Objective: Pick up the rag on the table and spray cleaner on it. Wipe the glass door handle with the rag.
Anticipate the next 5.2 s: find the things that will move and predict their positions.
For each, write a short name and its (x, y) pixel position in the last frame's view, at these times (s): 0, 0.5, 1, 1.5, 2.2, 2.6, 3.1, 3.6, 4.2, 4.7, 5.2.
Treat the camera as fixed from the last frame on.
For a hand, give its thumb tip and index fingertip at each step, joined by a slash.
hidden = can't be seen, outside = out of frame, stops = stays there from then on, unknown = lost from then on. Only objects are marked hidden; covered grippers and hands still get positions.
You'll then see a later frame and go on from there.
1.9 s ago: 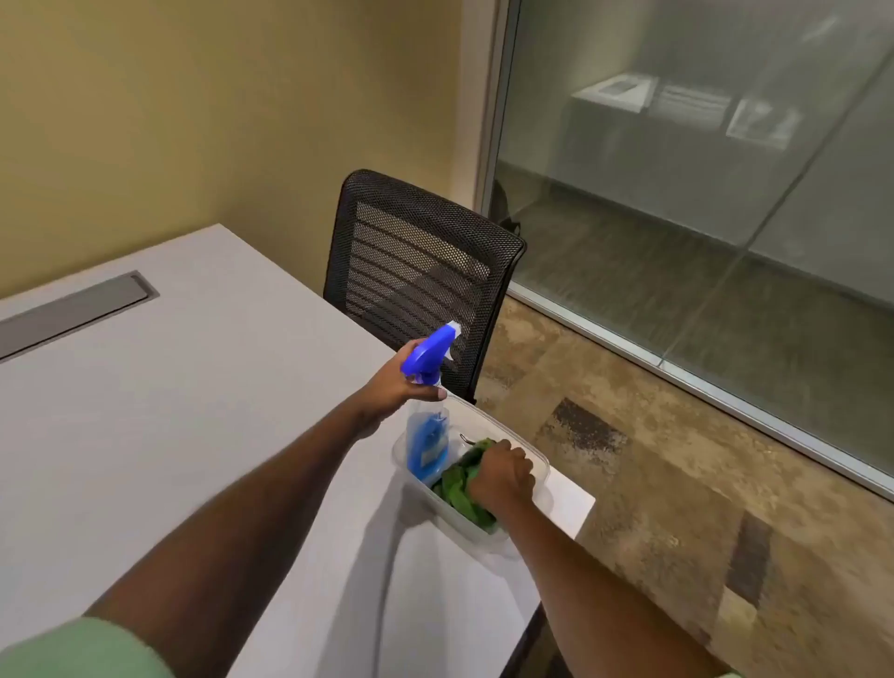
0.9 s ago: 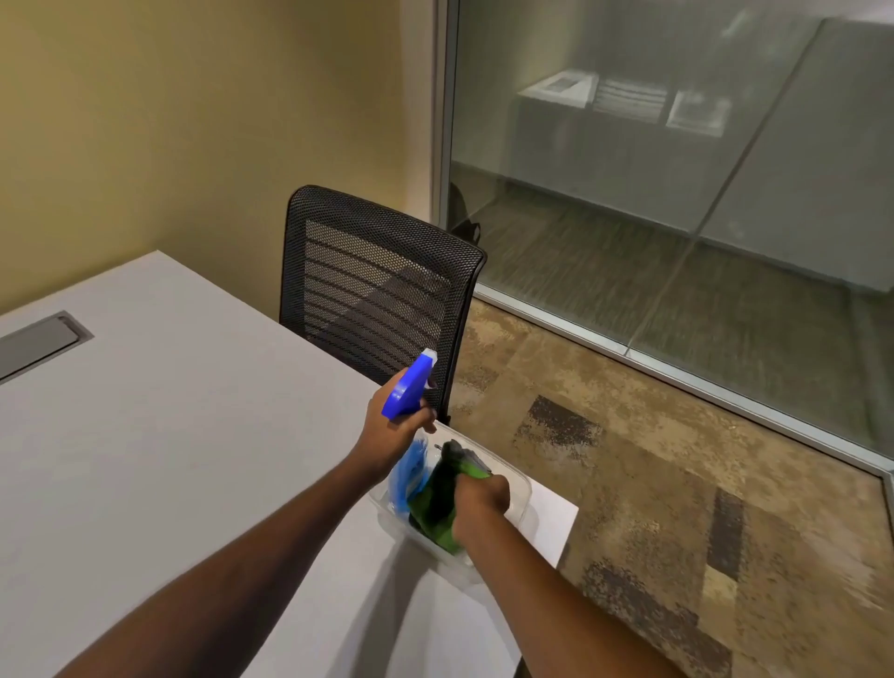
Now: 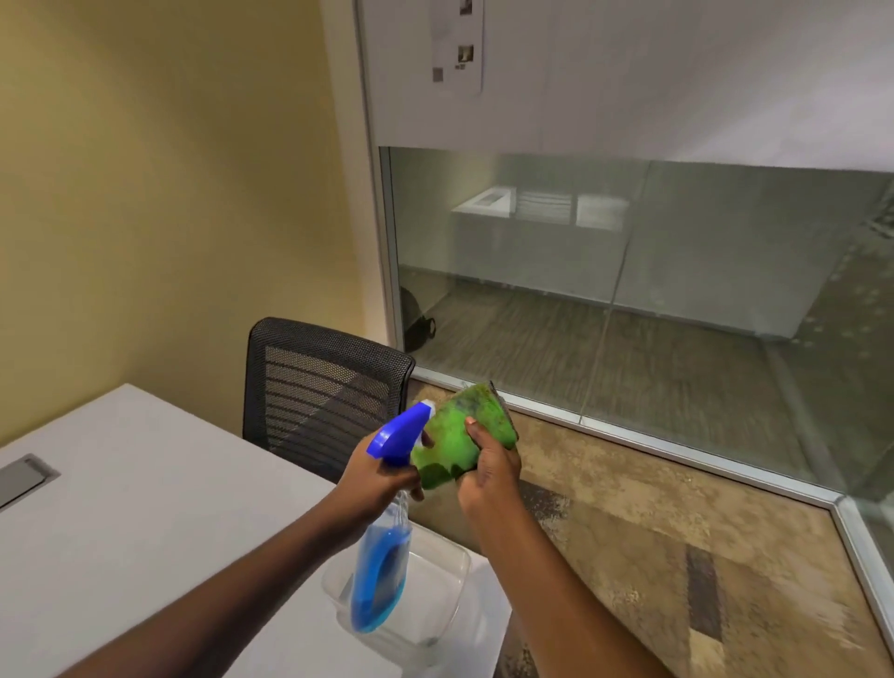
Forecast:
green and gray rag: (462, 435) (467, 423) (463, 417) (463, 427) (464, 447) (458, 449) (464, 438) (527, 416) outside hidden hidden
blue spray bottle: (387, 527) (379, 540) (373, 540) (374, 518) (365, 529) (359, 522) (357, 520) (364, 539) hidden hidden hidden
left hand: (418, 486)/(429, 452) (426, 479)/(428, 468) (428, 481)/(424, 473) (401, 481)/(408, 454) (381, 504)/(390, 470) (375, 502)/(374, 474) (361, 524)/(349, 452) (431, 469)/(405, 378) outside unknown
right hand: (458, 422)/(475, 415) (475, 411)/(484, 409) (474, 406)/(484, 401) (472, 414)/(485, 408) (456, 450)/(478, 433) (450, 454)/(470, 440) (457, 444)/(476, 430) (522, 425)/(549, 407) outside unknown

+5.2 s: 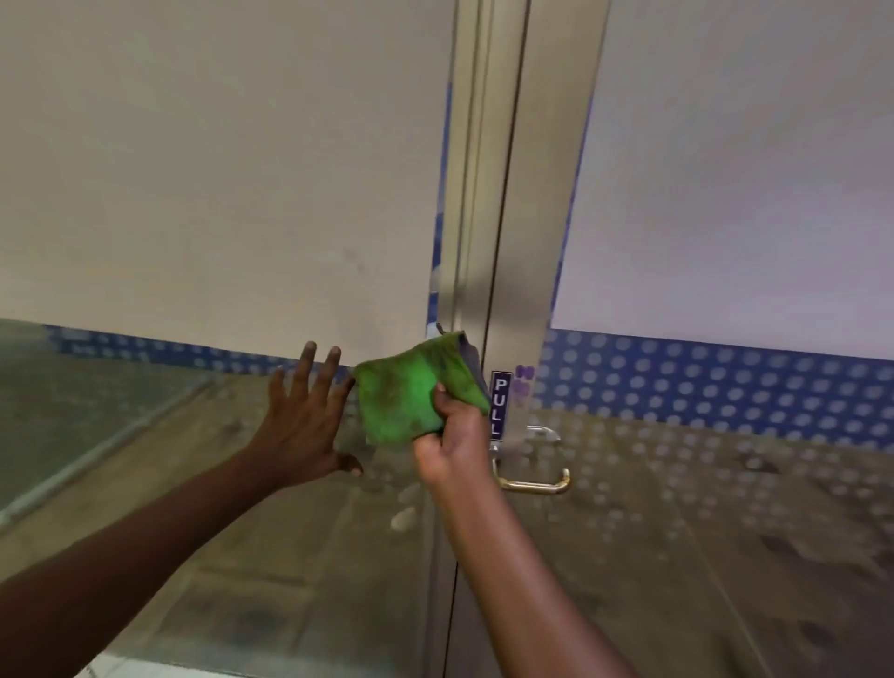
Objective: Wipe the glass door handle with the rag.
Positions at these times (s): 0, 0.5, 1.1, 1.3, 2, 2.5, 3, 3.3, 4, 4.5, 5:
green and gray rag: (419, 389) (563, 421) (534, 367) (531, 376) (545, 406) (565, 414) (556, 396) (528, 406) (566, 424) (497, 468) (509, 480)
left hand: (376, 459)/(333, 391) (467, 442)/(462, 351) (476, 426)/(476, 343) (477, 424)/(475, 340) (484, 416)/(475, 339) (487, 418)/(479, 337) (485, 416)/(479, 339) (484, 415)/(481, 339) stops
right hand: (423, 392)/(436, 369) (567, 421)/(581, 412) (517, 376)/(544, 350) (511, 384)/(529, 356) (528, 415)/(521, 406) (547, 433)/(541, 419) (550, 401)/(571, 375) (510, 417)/(508, 401) (554, 435)/(558, 410) (477, 482)/(472, 461) (489, 495)/(495, 491)

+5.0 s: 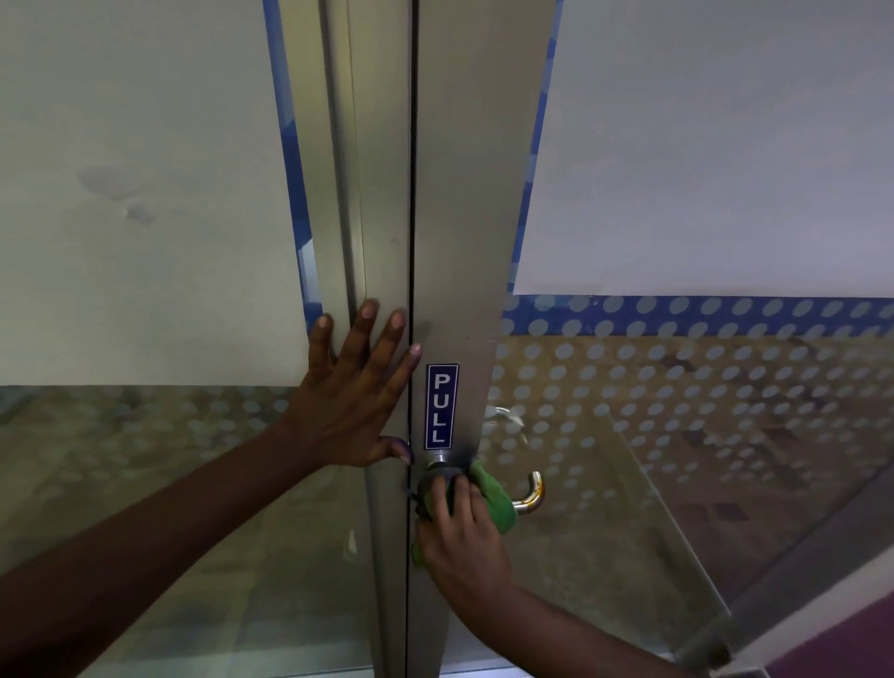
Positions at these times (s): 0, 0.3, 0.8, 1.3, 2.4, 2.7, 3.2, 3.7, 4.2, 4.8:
green and gray rag: (464, 500) (473, 505) (502, 510) (535, 506) (610, 500) (539, 574) (462, 522) (470, 517) (493, 514) (546, 521)
right hand: (439, 531)/(446, 514) (453, 534)/(459, 521) (482, 527)/(481, 522) (530, 521)/(527, 520) (618, 521)/(604, 496) (540, 564)/(542, 526) (454, 538)/(450, 498) (469, 542)/(451, 498) (505, 527)/(482, 483) (548, 535)/(539, 498)

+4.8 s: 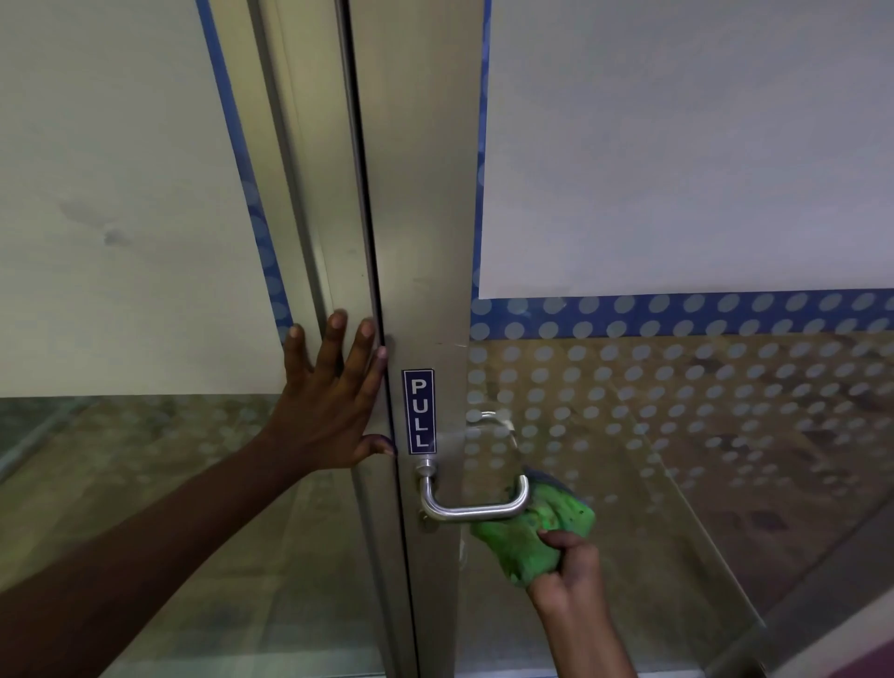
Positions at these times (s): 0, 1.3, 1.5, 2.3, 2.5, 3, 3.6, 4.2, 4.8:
green and gray rag: (532, 526) (489, 506) (445, 520) (520, 526) (526, 526) (562, 541) (521, 581) (406, 630) outside
left hand: (405, 429)/(383, 327) (405, 427)/(381, 326) (406, 429)/(382, 325) (405, 427)/(380, 325) (406, 427)/(381, 325) (407, 428)/(378, 325) (400, 433)/(371, 331) (334, 473)/(292, 376) outside
right hand: (533, 540)/(527, 502) (487, 517)/(486, 478) (421, 533)/(409, 502) (524, 536)/(511, 511) (554, 519)/(519, 498) (596, 568)/(568, 514) (534, 605)/(516, 575) (422, 648)/(382, 625) outside

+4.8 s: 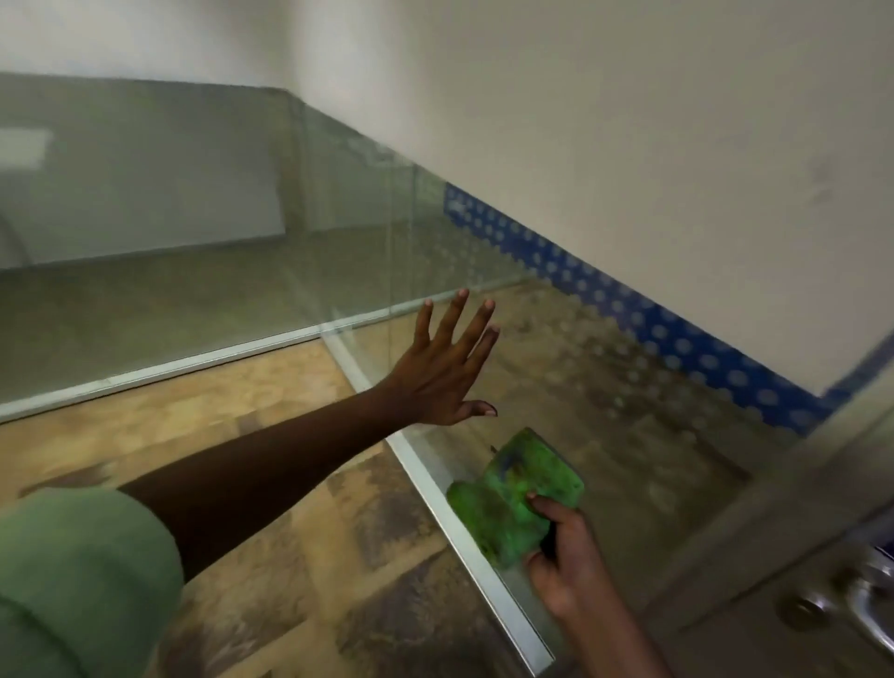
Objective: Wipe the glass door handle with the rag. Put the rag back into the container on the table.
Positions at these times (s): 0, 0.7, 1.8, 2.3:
green and gray rag: (514, 496) (17, 455) outside outside
left hand: (501, 398)/(485, 309) outside outside outside
right hand: (520, 504)/(508, 482) (14, 465)/(17, 438) outside outside

